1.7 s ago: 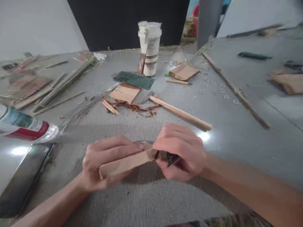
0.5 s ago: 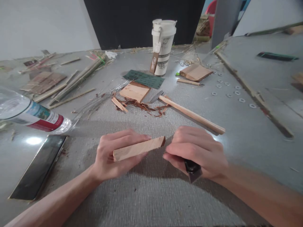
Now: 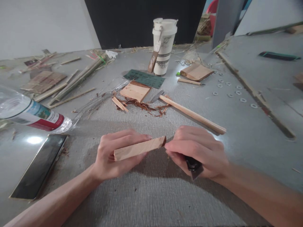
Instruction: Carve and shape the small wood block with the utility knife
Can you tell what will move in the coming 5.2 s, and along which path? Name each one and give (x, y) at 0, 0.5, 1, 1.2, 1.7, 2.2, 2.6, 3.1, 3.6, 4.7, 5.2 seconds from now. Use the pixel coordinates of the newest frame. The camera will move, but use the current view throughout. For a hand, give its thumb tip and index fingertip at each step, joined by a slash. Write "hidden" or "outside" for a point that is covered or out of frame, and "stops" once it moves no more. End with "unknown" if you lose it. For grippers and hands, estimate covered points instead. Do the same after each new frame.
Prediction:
small square wood block: (140, 149) (140, 148) (143, 150) (146, 144) (133, 149) (131, 156) (132, 154) (132, 155) (128, 156) (133, 159) (134, 158)
yellow and black utility knife: (192, 163) (190, 159) (179, 153) (183, 149) (189, 136) (166, 142) (164, 143) (165, 143) (168, 139) (164, 146) (164, 145)
left hand: (147, 152)/(155, 140) (147, 152)/(154, 140) (147, 155)/(153, 142) (145, 148)/(150, 133) (128, 150)/(135, 138) (136, 155)/(130, 148) (137, 154)/(130, 146) (137, 159)/(130, 149) (133, 158)/(128, 149) (139, 162)/(132, 151) (139, 161)/(130, 150)
right hand: (172, 146)/(168, 155) (171, 145)/(166, 153) (159, 154)/(159, 144) (161, 148)/(164, 143) (165, 151)/(174, 143) (157, 157)/(159, 149) (155, 158)/(158, 152) (154, 158)/(160, 153) (161, 150)/(161, 143) (154, 160)/(160, 154) (157, 157)/(162, 153)

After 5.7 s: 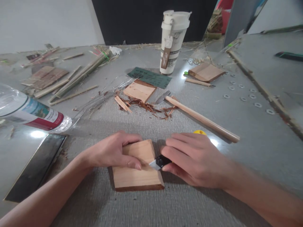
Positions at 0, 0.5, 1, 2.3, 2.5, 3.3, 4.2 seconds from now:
small square wood block: (138, 166) (137, 164) (138, 165) (138, 167) (137, 179) (139, 173) (139, 175)
yellow and black utility knife: (174, 153) (178, 151) (174, 154) (177, 150) (197, 115) (175, 156) (177, 154)
left hand: (144, 171)/(136, 157) (143, 166)/(138, 154) (145, 168)/(137, 155) (145, 173)/(138, 159) (145, 185)/(139, 168) (147, 178)/(137, 162) (148, 180)/(138, 164)
right hand: (165, 165)/(169, 158) (168, 164)/(169, 156) (163, 168)/(169, 161) (166, 160)/(172, 153) (186, 117)/(186, 117) (165, 176)/(170, 165) (169, 166)/(172, 157)

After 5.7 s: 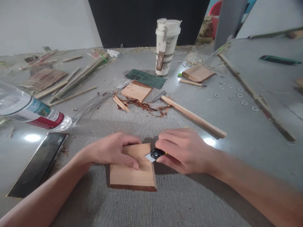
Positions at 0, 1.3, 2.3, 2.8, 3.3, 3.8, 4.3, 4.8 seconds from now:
small square wood block: (133, 168) (132, 169) (131, 173) (129, 174) (130, 173) (131, 155) (132, 145) (130, 132)
yellow and black utility knife: (167, 149) (168, 151) (167, 151) (187, 116) (167, 151) (187, 115) (183, 126) (184, 127)
left hand: (142, 171)/(132, 157) (140, 172)/(131, 159) (140, 176)/(132, 162) (138, 177)/(133, 163) (139, 175)/(130, 161) (134, 156)/(131, 149) (133, 148)/(128, 137) (130, 141)/(124, 128)
right hand: (158, 161)/(162, 153) (159, 161)/(165, 155) (158, 162)/(163, 156) (178, 115)/(180, 117) (158, 160)/(162, 153) (179, 113)/(184, 118) (173, 126)/(172, 124) (174, 129)/(170, 125)

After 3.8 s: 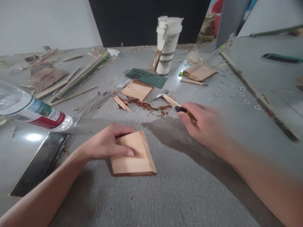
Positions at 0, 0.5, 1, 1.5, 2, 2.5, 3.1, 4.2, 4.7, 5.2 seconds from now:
small square wood block: (133, 154) (134, 145) (132, 132) (135, 140) (137, 135) (142, 141) (142, 142) (140, 139) (144, 142) (147, 146)
yellow and black utility knife: (189, 114) (185, 125) (186, 126) (181, 131) (182, 130) (182, 129) (183, 125) (174, 128) (172, 134) (175, 135)
left hand: (135, 156)/(132, 148) (135, 148)/(129, 136) (132, 140)/(126, 128) (138, 146)/(133, 140) (128, 135)/(143, 133) (141, 153)/(146, 136) (145, 162)/(152, 127) (145, 153)/(144, 125) (148, 156)/(146, 128) (148, 158)/(149, 128)
right hand: (180, 112)/(185, 118) (175, 126)/(173, 124) (176, 128)/(171, 124) (172, 135)/(168, 131) (168, 140)/(170, 132) (172, 132)/(170, 127) (172, 127)/(171, 122) (168, 131)/(165, 126) (165, 137)/(168, 137) (166, 140)/(169, 135)

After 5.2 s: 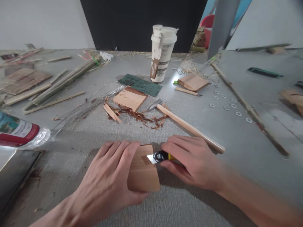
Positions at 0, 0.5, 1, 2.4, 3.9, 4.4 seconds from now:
small square wood block: (139, 168) (139, 170) (139, 170) (142, 175) (143, 175) (144, 177)
yellow and black utility knife: (170, 156) (176, 150) (176, 151) (176, 154) (177, 154) (183, 150)
left hand: (140, 182)/(141, 147) (141, 182)/(141, 148) (140, 184)/(142, 147) (146, 190)/(145, 149) (147, 190)/(146, 150) (148, 194)/(147, 152)
right hand: (161, 164)/(164, 155) (166, 159)/(169, 151) (166, 162)/(168, 152) (166, 165)/(169, 155) (168, 162)/(172, 153) (173, 158)/(175, 151)

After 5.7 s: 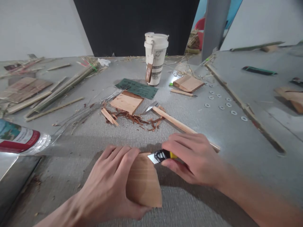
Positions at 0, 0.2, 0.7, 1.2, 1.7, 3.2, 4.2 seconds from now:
small square wood block: (139, 179) (140, 180) (139, 178) (137, 171) (127, 160) (129, 163) (120, 165)
yellow and black utility knife: (172, 154) (171, 156) (177, 145) (185, 128) (170, 169) (169, 158) (170, 151)
left hand: (145, 196)/(142, 155) (146, 195)/(142, 154) (142, 191)/(140, 152) (147, 181)/(134, 148) (126, 161)/(127, 155) (131, 165)/(131, 160) (123, 159)/(124, 146)
right hand: (163, 164)/(167, 157) (160, 168)/(167, 159) (167, 150)/(168, 144) (175, 130)/(177, 130) (158, 182)/(161, 166) (158, 168)/(162, 159) (158, 159)/(161, 151)

